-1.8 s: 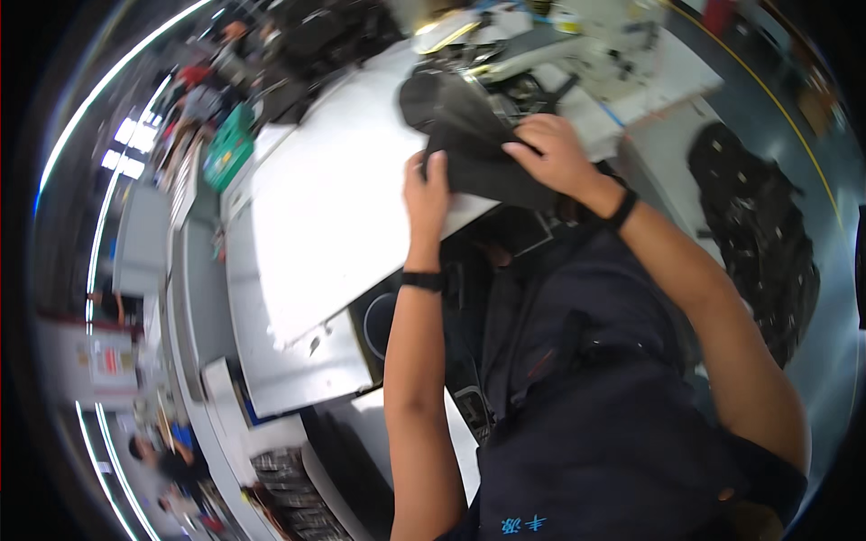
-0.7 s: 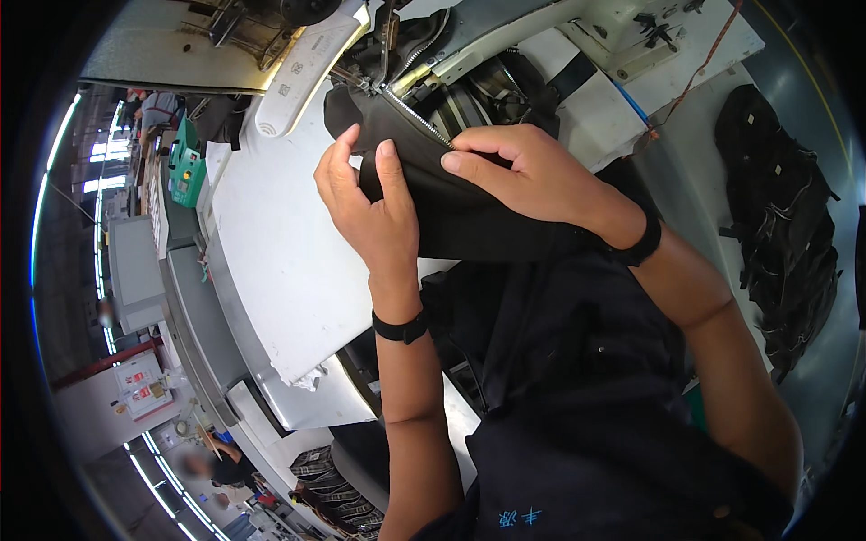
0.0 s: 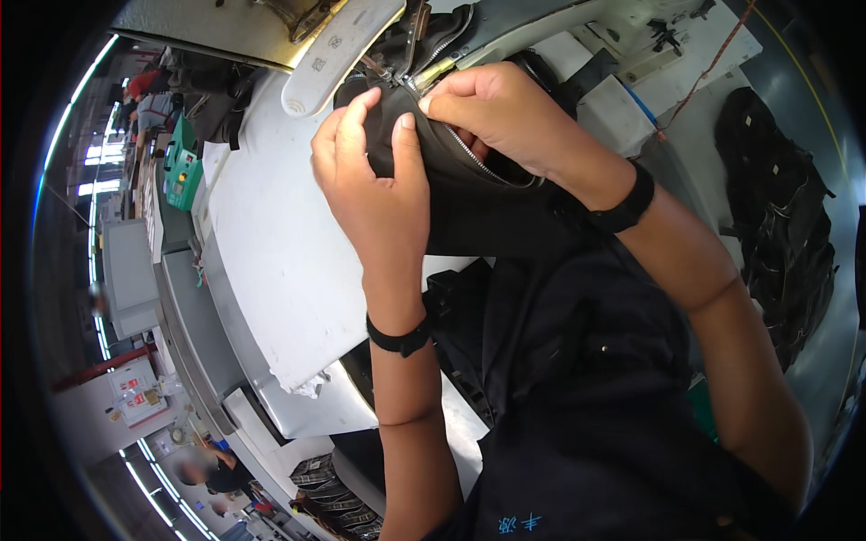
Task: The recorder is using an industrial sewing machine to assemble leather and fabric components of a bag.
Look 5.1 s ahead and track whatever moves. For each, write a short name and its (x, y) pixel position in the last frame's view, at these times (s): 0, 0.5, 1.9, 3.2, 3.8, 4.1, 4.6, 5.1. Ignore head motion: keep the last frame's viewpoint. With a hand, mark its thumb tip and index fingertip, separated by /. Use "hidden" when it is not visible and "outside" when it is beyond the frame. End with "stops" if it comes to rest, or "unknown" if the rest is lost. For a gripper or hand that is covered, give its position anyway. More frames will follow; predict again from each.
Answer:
black zippered bag piece with plaid lining: (460, 189) (494, 203) (438, 193) (461, 198) (463, 207) (473, 204) stops
left hand: (402, 120)/(383, 99) (442, 132)/(409, 104) (382, 120)/(375, 125) (405, 112)/(400, 102) (404, 121)/(397, 102) (413, 123)/(405, 100) (418, 118)/(404, 97) (422, 130)/(409, 110)
right hand: (426, 107)/(428, 129) (452, 142)/(445, 154) (398, 102)/(398, 132) (410, 109)/(436, 148) (414, 119)/(438, 146) (419, 116)/(434, 142) (424, 122)/(419, 139) (430, 125)/(442, 147)

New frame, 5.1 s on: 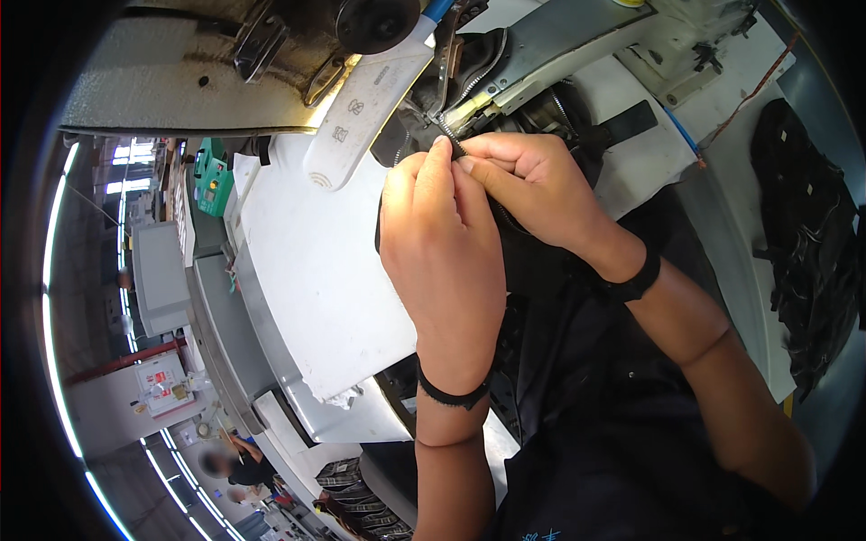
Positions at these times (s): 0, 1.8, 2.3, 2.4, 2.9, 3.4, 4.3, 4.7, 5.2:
black zippered bag piece with plaid lining: (517, 243) (530, 253) (532, 257) (527, 260) (503, 278) (512, 265) (505, 270) (497, 262) (505, 253)
left hand: (459, 171)/(445, 147) (484, 210)/(500, 194) (505, 216)/(510, 205) (503, 213)/(510, 204) (493, 217)/(498, 198) (489, 222)/(495, 209) (500, 227)/(510, 213) (498, 204)/(510, 189) (488, 208)/(494, 177)
right hand: (467, 162)/(481, 184) (545, 218)/(540, 202) (542, 217)/(533, 205) (535, 220)/(527, 208) (528, 259)/(535, 237) (547, 242)/(530, 231) (536, 238)/(524, 231) (527, 245)/(525, 226) (521, 236)/(531, 234)

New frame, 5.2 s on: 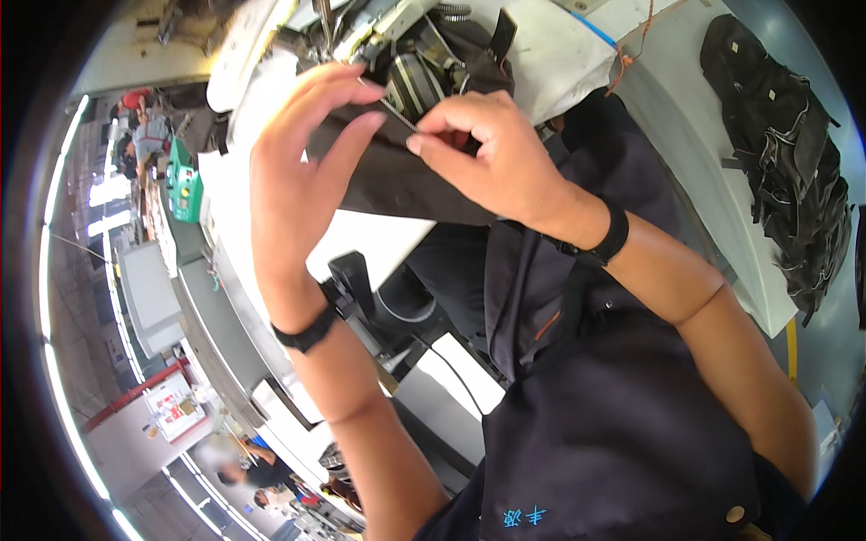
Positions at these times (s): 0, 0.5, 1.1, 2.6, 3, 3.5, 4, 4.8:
black zippered bag piece with plaid lining: (399, 162) (383, 147) (396, 152) (400, 132) (386, 133) (386, 127) (362, 124) (387, 130)
left hand: (370, 121)/(368, 92) (334, 127)/(307, 98) (368, 132)/(325, 101) (417, 158)/(414, 148) (421, 159)/(416, 147) (419, 163)/(413, 152) (391, 175)/(367, 145) (395, 161)/(363, 109)
right hand: (416, 145)/(428, 142) (411, 153)/(427, 156) (414, 148)/(425, 141) (437, 123)/(442, 141) (441, 128)/(441, 137) (421, 146)/(426, 140) (402, 150)/(418, 153) (416, 153)/(428, 161)

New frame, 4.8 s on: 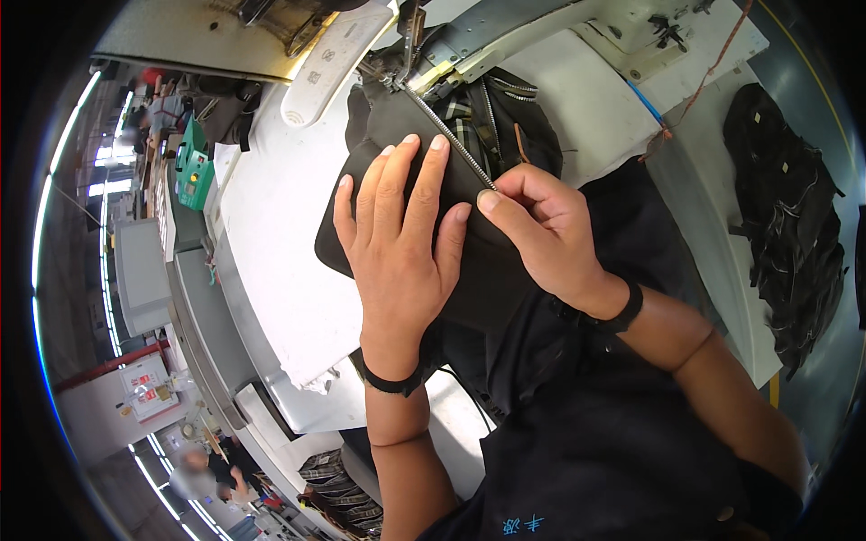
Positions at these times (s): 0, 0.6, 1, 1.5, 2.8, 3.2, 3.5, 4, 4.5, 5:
black zippered bag piece with plaid lining: (457, 173) (428, 157) (431, 149) (425, 148) (412, 157) (406, 154) (414, 147) (407, 146) (397, 155) (391, 137)
left hand: (458, 205)/(437, 146) (511, 260)/(438, 163) (512, 264)/(440, 166) unknown
right hand: (483, 203)/(491, 212) (480, 214)/(493, 222) (483, 217)/(496, 227) (479, 195)/(493, 208) (420, 111)/(427, 132) (422, 98)/(421, 118) (440, 131)/(453, 132) (428, 122)/(437, 136) (451, 127)/(458, 122) (456, 104)/(458, 97)

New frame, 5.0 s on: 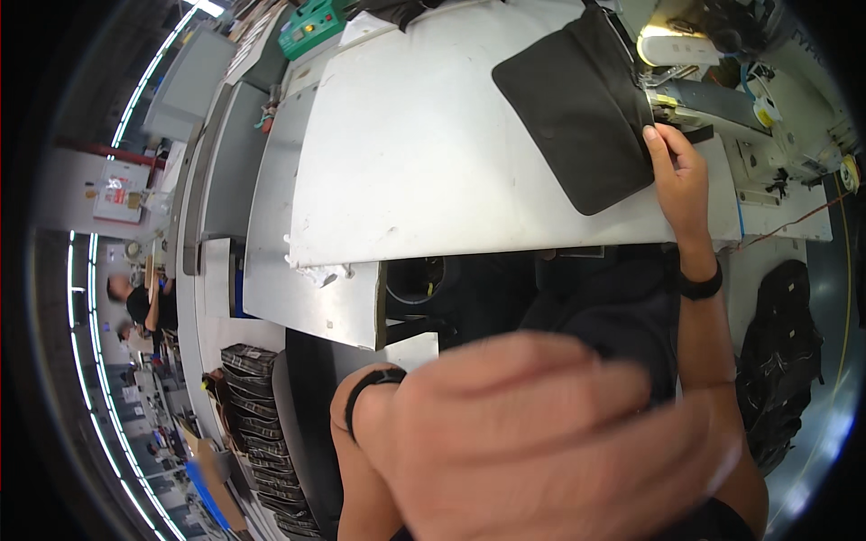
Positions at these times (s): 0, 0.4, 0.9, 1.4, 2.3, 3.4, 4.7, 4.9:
black zippered bag piece with plaid lining: (582, 115) (582, 114) (589, 105) (593, 108) (574, 100) (607, 143) (634, 129) (631, 132)
left hand: (662, 457)/(655, 432) outside (547, 416)/(514, 423) (600, 290)/(599, 296) (571, 158)/(582, 177) (596, 199)/(593, 211) (626, 194)/(637, 160) (628, 206)/(638, 167)
right hand: (648, 132)/(644, 128) (642, 137)/(640, 137) (650, 128)/(655, 141) (653, 166)/(662, 152) (641, 185)/(668, 185) (628, 209)/(648, 205) (646, 210)/(641, 225) (641, 216)/(638, 228)

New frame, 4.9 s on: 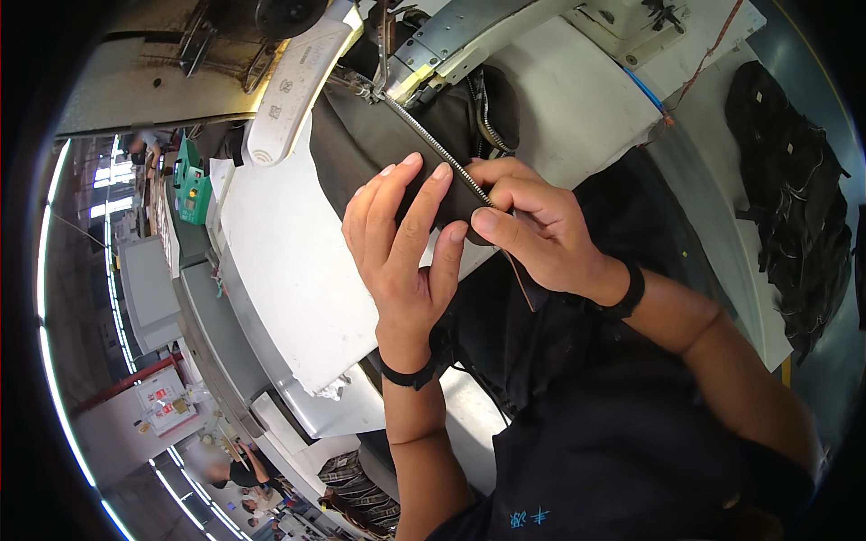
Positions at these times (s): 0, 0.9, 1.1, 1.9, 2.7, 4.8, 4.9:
black zippered bag piece with plaid lining: (403, 142) (382, 130) (398, 134) (377, 116) (393, 134) (369, 128) (374, 128)
left hand: (465, 218)/(440, 171) (464, 205)/(420, 143) (446, 186)/(405, 130) (411, 160)/(396, 126) (419, 169)/(386, 118) (398, 158)/(406, 124) (404, 162)/(407, 131)
right hand: (480, 226)/(494, 232) (474, 218)/(485, 229) (454, 195)/(463, 208) (414, 142)/(421, 156) (444, 138)/(420, 152) (448, 109)/(417, 105) (427, 119)/(406, 117)

